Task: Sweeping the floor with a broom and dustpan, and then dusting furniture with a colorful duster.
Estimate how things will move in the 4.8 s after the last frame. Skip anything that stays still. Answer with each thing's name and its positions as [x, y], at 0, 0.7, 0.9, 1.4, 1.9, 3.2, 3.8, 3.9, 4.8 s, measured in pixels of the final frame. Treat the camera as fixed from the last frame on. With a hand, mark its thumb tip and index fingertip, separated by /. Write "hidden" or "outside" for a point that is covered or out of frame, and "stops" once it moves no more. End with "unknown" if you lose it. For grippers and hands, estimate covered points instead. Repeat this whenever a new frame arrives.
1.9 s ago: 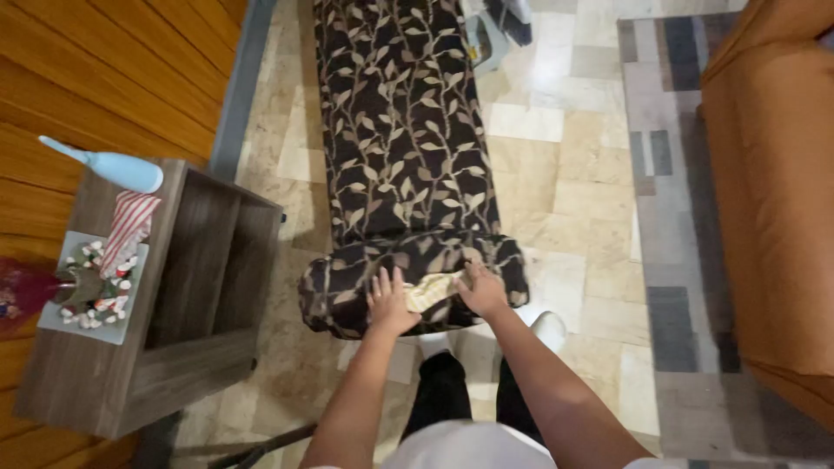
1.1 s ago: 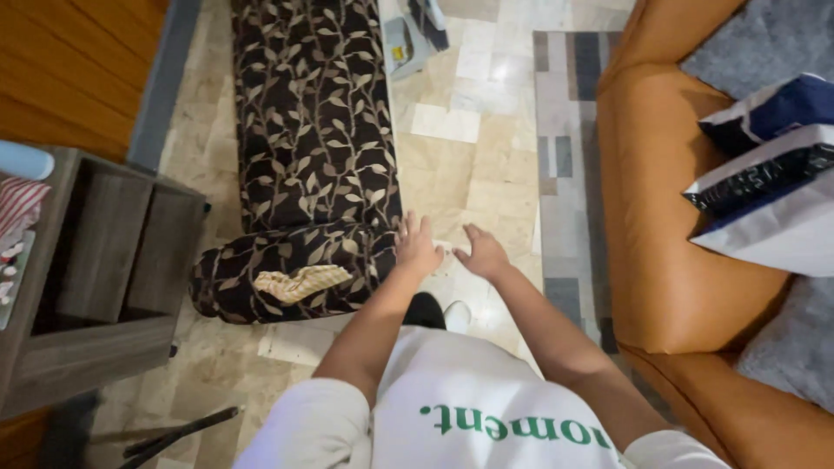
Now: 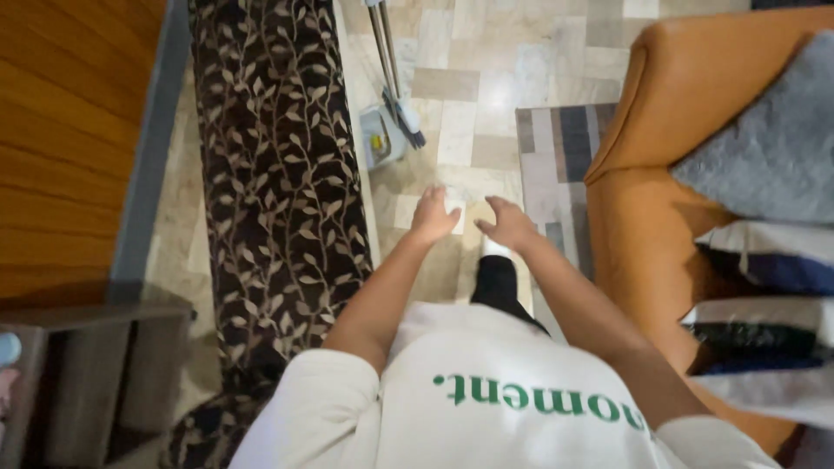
left hand: [459, 207]/[444, 185] [464, 57]/[443, 48] outside outside outside outside outside outside outside
right hand: [479, 217]/[488, 194] [469, 45]/[470, 26] outside outside outside outside outside outside outside

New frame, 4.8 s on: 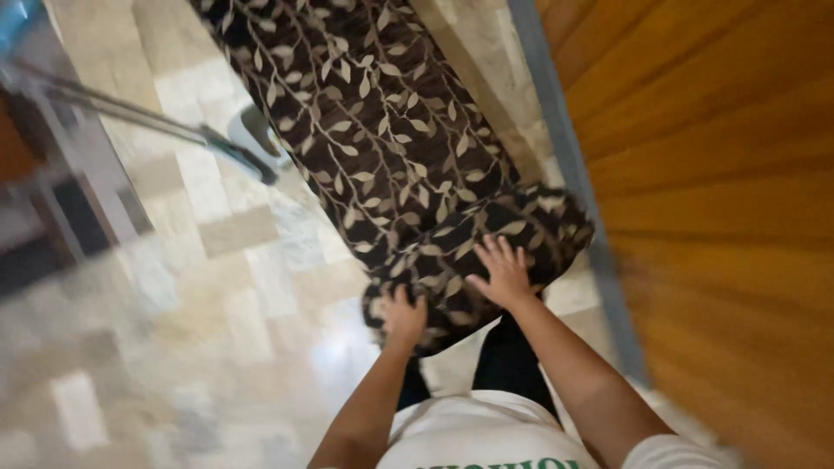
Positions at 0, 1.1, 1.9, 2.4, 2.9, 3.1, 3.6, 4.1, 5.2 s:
dark leaf-patterned upholstered bench: [378, 130] [378, 130] [398, 171] [435, 182] [424, 176] [425, 189] [445, 198] [440, 187] [363, 65]
left hand: [422, 298]/[402, 286] [423, 290]/[399, 332] [418, 291]/[396, 329] [405, 304]/[390, 336] [454, 299]/[446, 345] [471, 299]/[472, 342] [462, 302]/[462, 343] [460, 300]/[463, 337] [512, 346]/[490, 361]
right hand: [471, 278]/[478, 248] [521, 234]/[513, 205] [538, 189]/[564, 196] [526, 205]/[548, 193] [526, 203]/[543, 190] [526, 204]/[546, 189] [522, 205]/[541, 187] [526, 199]/[544, 193] [502, 313]/[476, 281]

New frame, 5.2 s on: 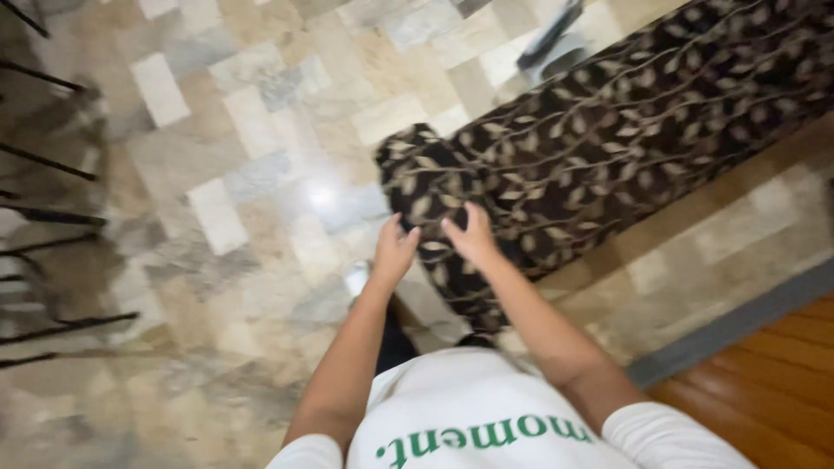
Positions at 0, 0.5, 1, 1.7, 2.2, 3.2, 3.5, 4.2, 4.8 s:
broom with metal pole and white grip: [550, 36] [550, 36] [550, 36] [550, 36] [550, 36] outside outside outside outside
grey dustpan with blue-grip long handle: [566, 63] [566, 63] [566, 63] [566, 63] [566, 63] outside outside outside outside
left hand: [416, 230]/[398, 215] [311, 132]/[307, 122] [284, 6]/[281, 6] outside outside outside outside outside outside
right hand: [444, 224]/[467, 207] [359, 138]/[391, 129] outside outside outside outside outside outside outside

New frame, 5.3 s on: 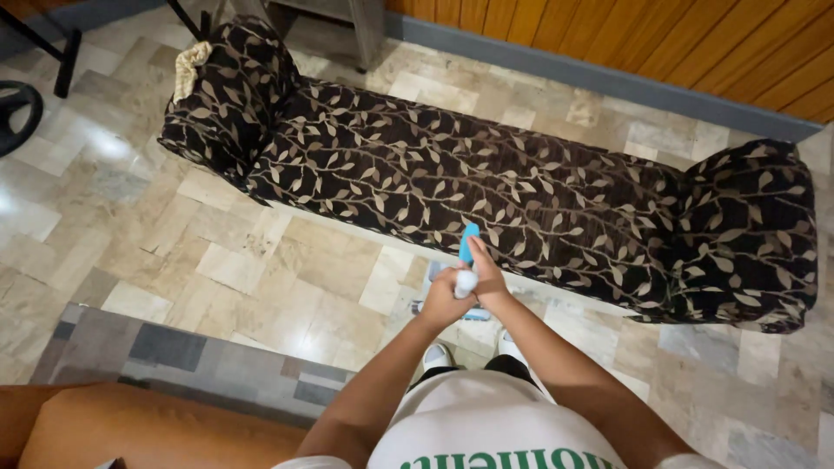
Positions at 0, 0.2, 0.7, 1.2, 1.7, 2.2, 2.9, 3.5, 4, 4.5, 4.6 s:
broom with metal pole and white grip: [461, 288] [460, 288] [448, 284] [449, 286] [440, 316] [451, 299] [467, 346] [512, 379] [506, 364] [500, 381] [506, 388]
grey dustpan with blue-grip long handle: [463, 267] [464, 263] [459, 260] [457, 258] [456, 265] [456, 270] [467, 297] [467, 297] [476, 289] [471, 301] [474, 317]
left hand: [478, 298]/[472, 282] [473, 300]/[467, 287] [462, 278]/[457, 275] [469, 284]/[464, 285] [456, 277]/[450, 287] [466, 291]/[458, 284] [531, 386]/[518, 353] [471, 338]/[468, 331] [461, 259]/[472, 274] [472, 307]/[472, 318] [493, 329]/[490, 338]
right hand: [457, 268]/[467, 236] [447, 260]/[478, 236] [443, 247]/[453, 247] [439, 244]/[451, 243] [446, 218]/[455, 227] [461, 248]/[466, 257] [511, 339]/[514, 343] [542, 384]/[530, 392] [517, 377]/[508, 374] [549, 408]/[537, 402] [554, 412]/[542, 407]

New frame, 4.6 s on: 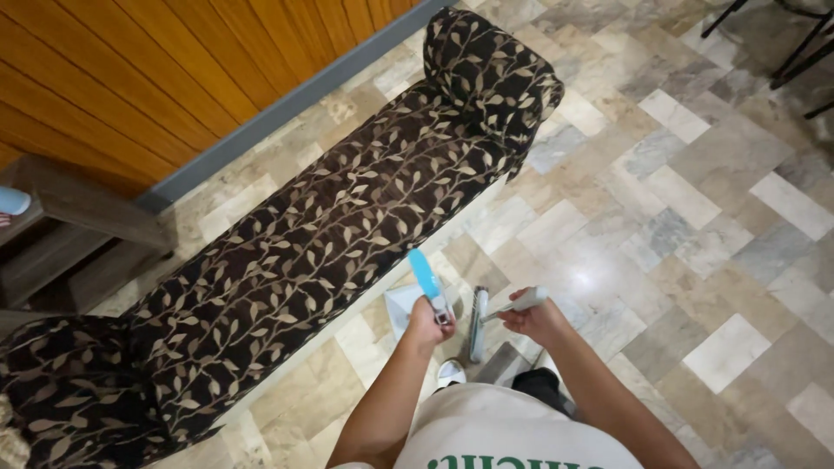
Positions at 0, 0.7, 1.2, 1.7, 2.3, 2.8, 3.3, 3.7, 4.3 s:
broom with metal pole and white grip: [498, 313] [648, 252] [684, 212] [670, 170] [660, 133] [596, 141] [584, 112] [601, 96] [663, 43]
grey dustpan with blue-grip long handle: [420, 304] [579, 256] [621, 205] [599, 185] [605, 176] [583, 172] [574, 156] [611, 137] [681, 92]
left hand: [436, 295]/[442, 302] [584, 263]/[592, 271] [643, 212]/[652, 224] [626, 174]/[639, 183] [638, 164]/[648, 168] [599, 157]/[612, 154] [591, 124]/[597, 117] [629, 102]/[631, 106] [704, 46]/[700, 42]
right hand: [519, 290]/[512, 297] [646, 252]/[643, 251] [687, 217]/[688, 209] [675, 164]/[671, 158] [673, 126]/[654, 130] [598, 134]/[589, 140] [585, 113]/[583, 120] [620, 91]/[612, 96] [670, 29]/[662, 39]

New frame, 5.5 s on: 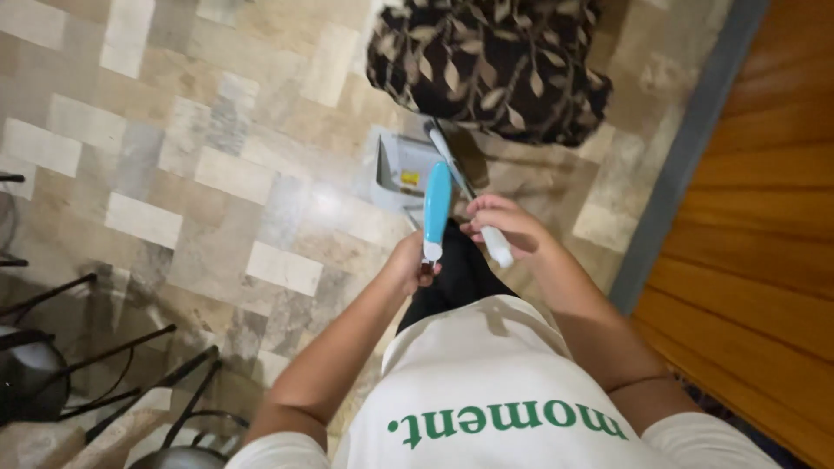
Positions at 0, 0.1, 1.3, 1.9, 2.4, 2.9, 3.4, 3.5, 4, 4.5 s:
broom with metal pole and white grip: [465, 189] [488, 204] [807, 145] outside outside outside outside outside outside outside
grey dustpan with blue-grip long handle: [410, 179] [432, 187] [736, 112] outside outside outside outside outside outside outside
left hand: [432, 230]/[436, 243] [451, 240]/[453, 254] [722, 140]/[715, 157] outside outside outside outside outside outside outside
right hand: [472, 223]/[469, 213] [498, 241]/[492, 228] [814, 181]/[808, 170] outside outside outside outside outside outside outside

